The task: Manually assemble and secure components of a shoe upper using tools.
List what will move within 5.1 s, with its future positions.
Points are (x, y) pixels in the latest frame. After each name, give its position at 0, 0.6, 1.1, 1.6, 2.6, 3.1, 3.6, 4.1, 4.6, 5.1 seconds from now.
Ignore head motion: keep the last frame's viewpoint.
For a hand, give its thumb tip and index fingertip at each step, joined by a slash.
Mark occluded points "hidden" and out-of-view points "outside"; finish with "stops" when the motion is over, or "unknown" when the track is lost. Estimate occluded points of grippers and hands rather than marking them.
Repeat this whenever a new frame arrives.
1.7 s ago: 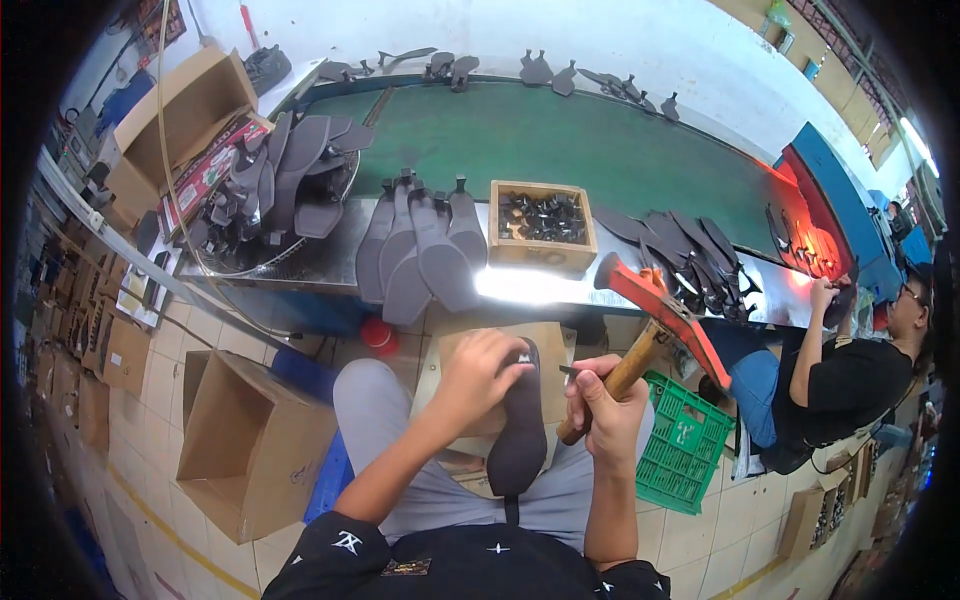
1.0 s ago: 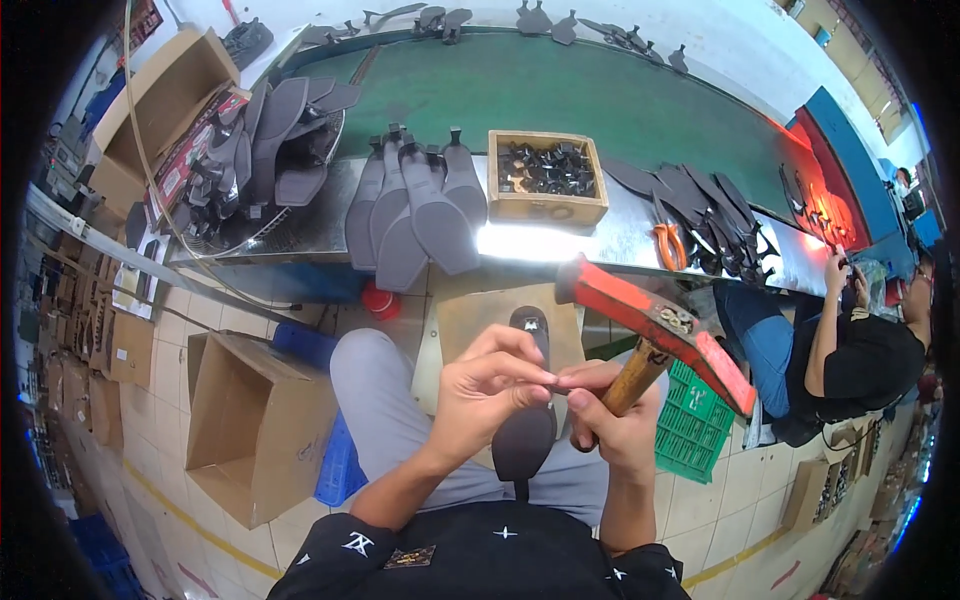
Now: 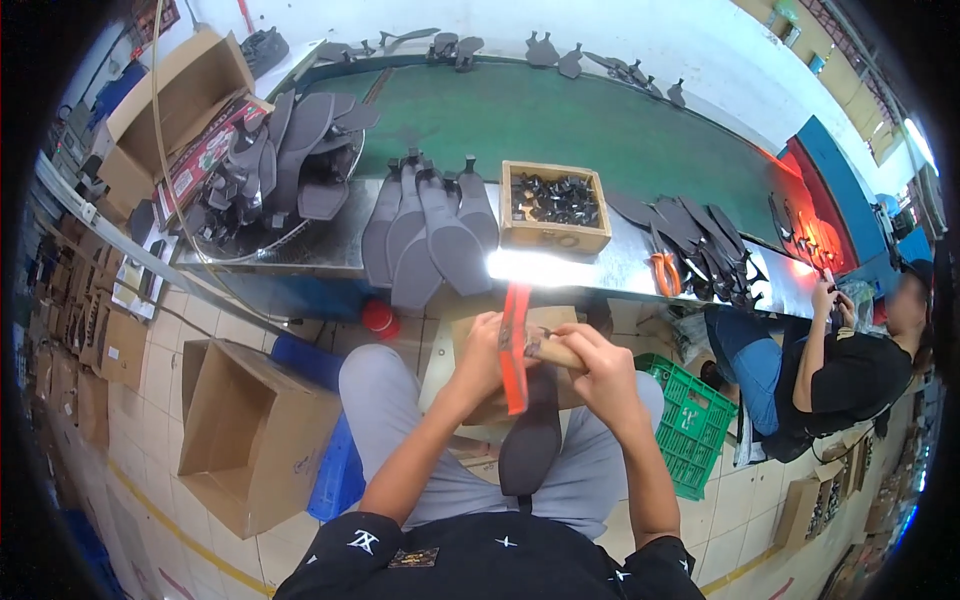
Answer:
red-headed hammer with wooden handle: (543, 348) (560, 338) (552, 341) (613, 360) (621, 388) (548, 361) (546, 372) stops
dark grey heeled shoe sole: (534, 423) (535, 415) (536, 415) (535, 419) (542, 417) (531, 517) (537, 544) (543, 543) (544, 533) (437, 294)
small black heel tip: hidden hidden hidden (548, 346) (554, 339) (557, 443) (572, 481) (569, 484) (572, 471) hidden
left hand: (539, 358)/(534, 335) (548, 356)/(537, 335) (541, 352)/(535, 329) (547, 356)/(550, 334) (549, 361)/(553, 310) (548, 473)/(547, 471) (562, 500)/(572, 522) (561, 505)/(575, 526) (566, 497)/(582, 510) (456, 269)/(461, 240)
right hand: (573, 361)/(562, 344) (579, 356)/(568, 335) (574, 357)/(565, 337) (589, 403)/(589, 383) (604, 411)/(607, 388) (574, 385)/(574, 350) (609, 463)/(551, 476) (606, 468)/(543, 485) (612, 461)/(549, 474) (698, 321)/(699, 309)

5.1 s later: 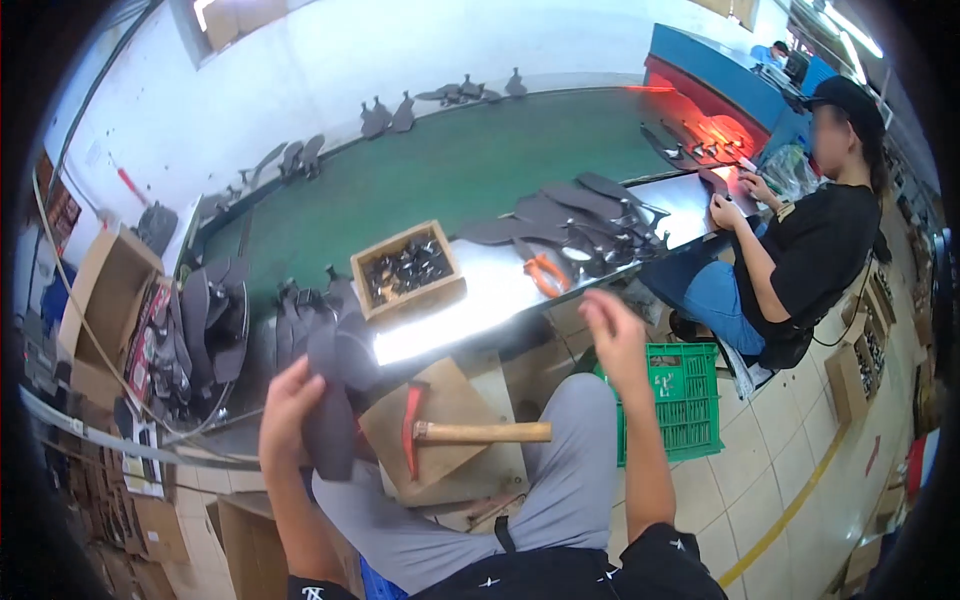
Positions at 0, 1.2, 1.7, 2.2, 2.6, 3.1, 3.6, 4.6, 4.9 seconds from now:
red-headed hammer with wooden handle: (454, 432) (566, 424) (656, 458) (618, 413) (553, 387) (551, 420) (531, 409) (440, 396) (437, 401)
dark grey heeled shoe sole: (329, 405) (319, 361) stops
dark grey heeled shoe sole: hidden (426, 451) (426, 452) (426, 452) (426, 452) (426, 452) (426, 452) (457, 476) (457, 476)
left hand: (327, 381)/(330, 351) (422, 379)/(411, 350) (379, 281)/(378, 283) (392, 285)/(385, 281) (425, 465)/(419, 468) (429, 481)/(407, 485) (438, 462)/(418, 463) (437, 413)/(425, 399) (434, 412)/(426, 394)
right hand: (592, 308)/(591, 294) (583, 455)/(582, 429) (627, 471)/(623, 466) (583, 426)/(576, 415) (475, 430)/(470, 398) (455, 486)/(457, 440) (447, 460)/(448, 432) (445, 412)/(433, 398) (441, 417)/(432, 401)

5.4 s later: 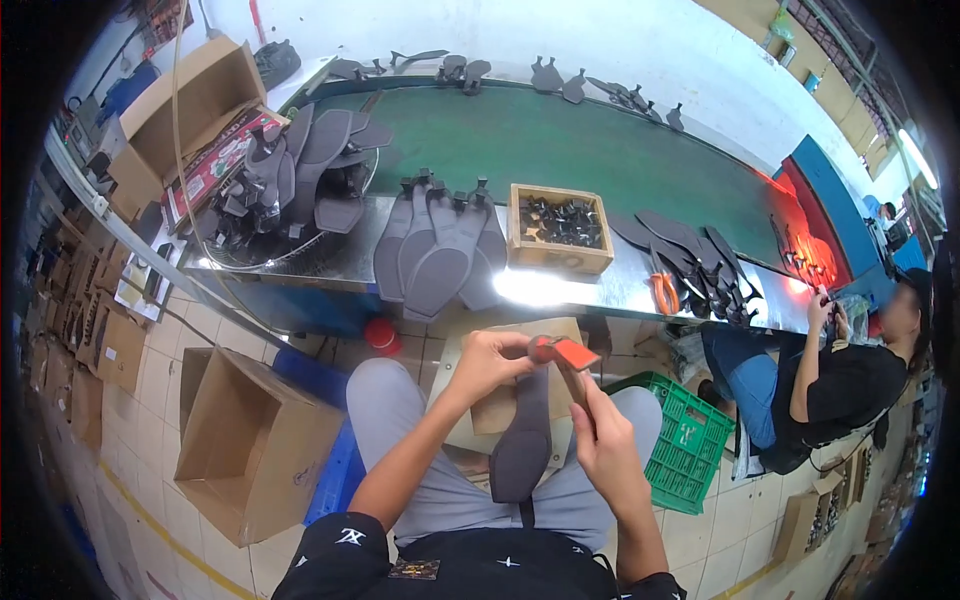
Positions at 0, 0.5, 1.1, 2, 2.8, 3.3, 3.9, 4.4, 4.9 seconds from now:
red-headed hammer with wooden handle: (571, 376) (587, 381) (595, 377) (554, 399) (554, 399) (554, 399) (547, 390) (648, 478) (643, 453)
dark grey heeled shoe sole: (525, 430) (525, 429) (534, 488) (534, 558) (457, 251) (467, 252) (483, 253) stops
dark grey heeled shoe sole: hidden hidden hidden hidden hidden (729, 195) (473, 412) (527, 404) (527, 404)
small black heel tip: hidden hidden (541, 419) (573, 490) hidden hidden hidden hidden hidden
left hand: (538, 361)/(540, 347) (537, 375)/(503, 293) (540, 438)/(536, 430) (568, 515)/(578, 536) (467, 256)/(437, 213) (540, 266)/(527, 200) (474, 338)/(437, 269) (536, 273)/(534, 251) (535, 227)/(540, 223)
right hand: (579, 407)/(590, 371) (590, 414)/(600, 379) (591, 397)/(602, 358) (603, 485)/(549, 490) (724, 325)/(724, 321) (708, 207)/(719, 190) (568, 423)/(590, 372) (621, 471)/(625, 462) (620, 448)/(618, 443)

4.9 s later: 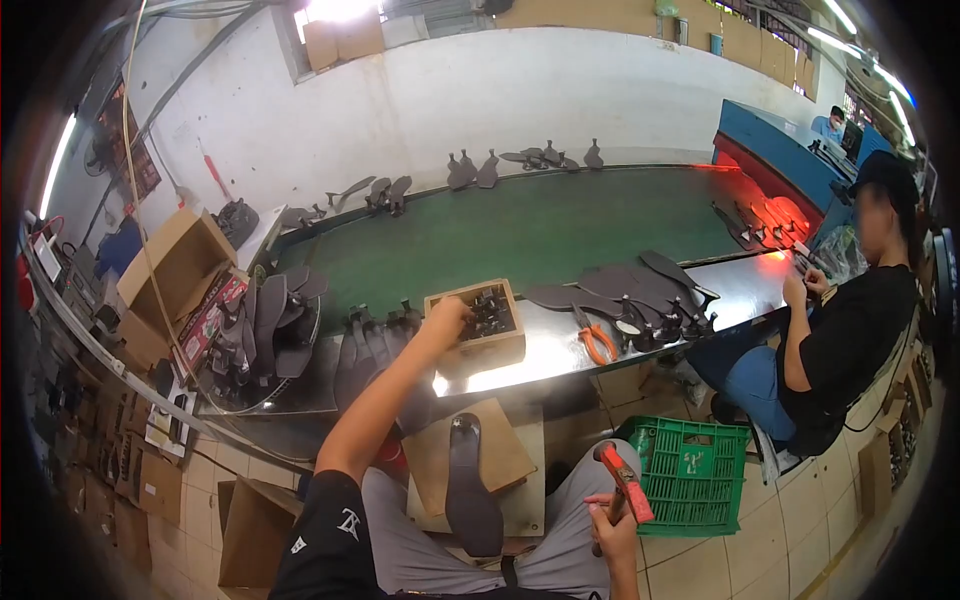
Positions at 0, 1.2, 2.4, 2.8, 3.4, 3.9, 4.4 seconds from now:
red-headed hammer with wooden handle: (618, 502) (511, 428) (502, 432) (475, 457) (538, 509) (498, 470) (470, 462)
dark grey heeled shoe sole: (470, 487) (470, 489) (486, 498) (489, 498) (487, 499) (494, 503) (488, 580)
small black heel tip: hidden (481, 446) (467, 439) (467, 440) (468, 441) (466, 473) (464, 515)
left hand: (463, 325)/(468, 319) (459, 436)/(443, 401) (470, 449)/(467, 432) (469, 451)/(466, 434) (481, 465)/(429, 406) (476, 460)/(464, 418) (463, 537)/(480, 536)
right hand: (595, 503)/(594, 499) (487, 454)/(488, 446) (494, 441)/(494, 429) (485, 479)/(487, 461) (505, 499)/(497, 468) (497, 483)/(498, 471) (495, 479)/(483, 451)

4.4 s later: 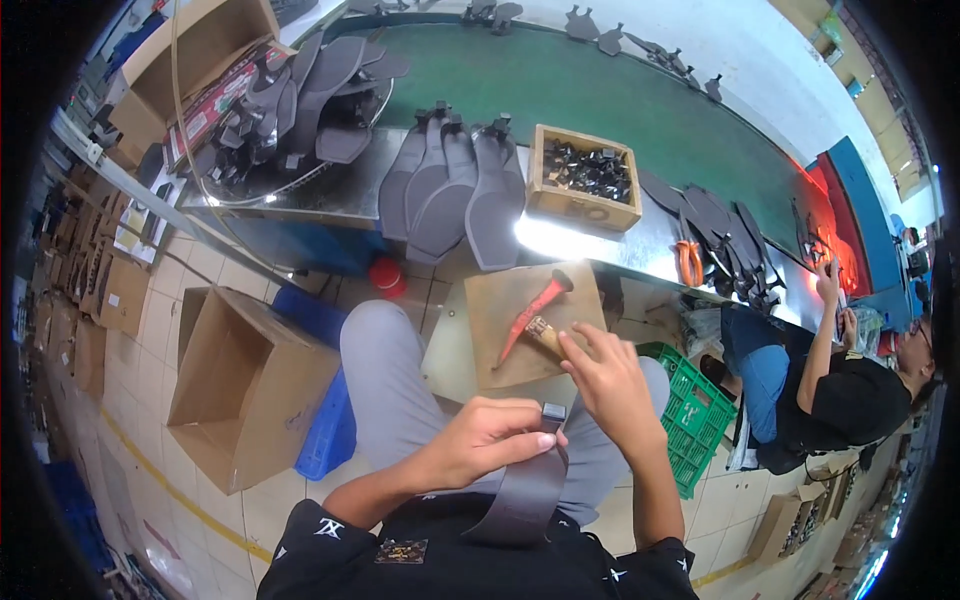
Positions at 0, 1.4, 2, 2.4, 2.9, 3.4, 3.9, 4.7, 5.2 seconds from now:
orange-handled pliers: (687, 255) (636, 414) (624, 428) (624, 433) (613, 445) (683, 269) (681, 255) stops
dark grey heeled shoe sole: (528, 487) (524, 481) (538, 497) (541, 506) (535, 520) (522, 529) (527, 469) (684, 422) (684, 422)
small black heel tip: (554, 412) (554, 412) (554, 415) (556, 423) (544, 431) (544, 452) (577, 392) hidden hidden
left hand: (547, 442)/(554, 441) (551, 439)/(562, 444) (550, 441)/(559, 446) (552, 446)/(558, 453) (540, 455)/(541, 463) (545, 482)/(549, 484) (593, 411)/(582, 415) (641, 363)/(640, 315) (681, 319)/(704, 252)
right hand: (569, 367)/(569, 331) (638, 448)/(616, 437) (661, 471)/(637, 443) (639, 470)/(633, 447) (624, 482)/(626, 463) (679, 282)/(684, 281) (611, 485)/(594, 424) (768, 275)/(783, 278) (750, 309)/(755, 293)

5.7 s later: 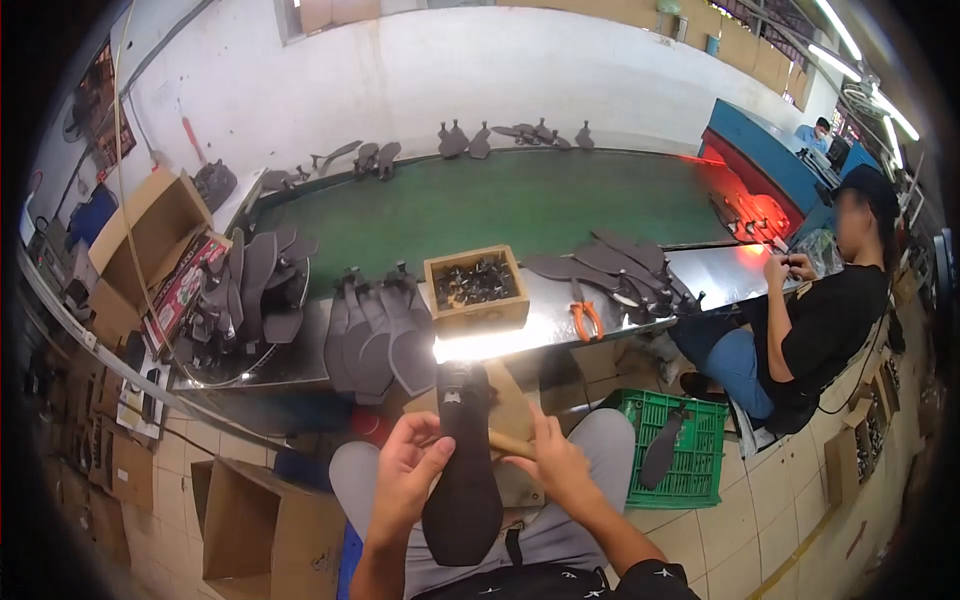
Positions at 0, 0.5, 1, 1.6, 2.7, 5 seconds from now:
red-headed hammer with wooden handle: (502, 441) (669, 489) (649, 470) (596, 414) (494, 393) (476, 430)
dark grey heeled shoe sole: (462, 465) (483, 431) (483, 431) (483, 431) (488, 470) (467, 545)
small black heel tip: hidden hidden hidden (515, 446) hidden (450, 469)
left hand: (452, 441)/(441, 420) (467, 365)/(458, 335) (446, 285)/(446, 280) (507, 455)/(494, 430) (473, 413)/(464, 394) (460, 483)/(467, 481)
right hand: (516, 462)/(526, 414) (640, 492)/(644, 505) (619, 469)/(616, 473) (530, 453)/(524, 431) (484, 402)/(479, 390) (540, 376)/(543, 361)

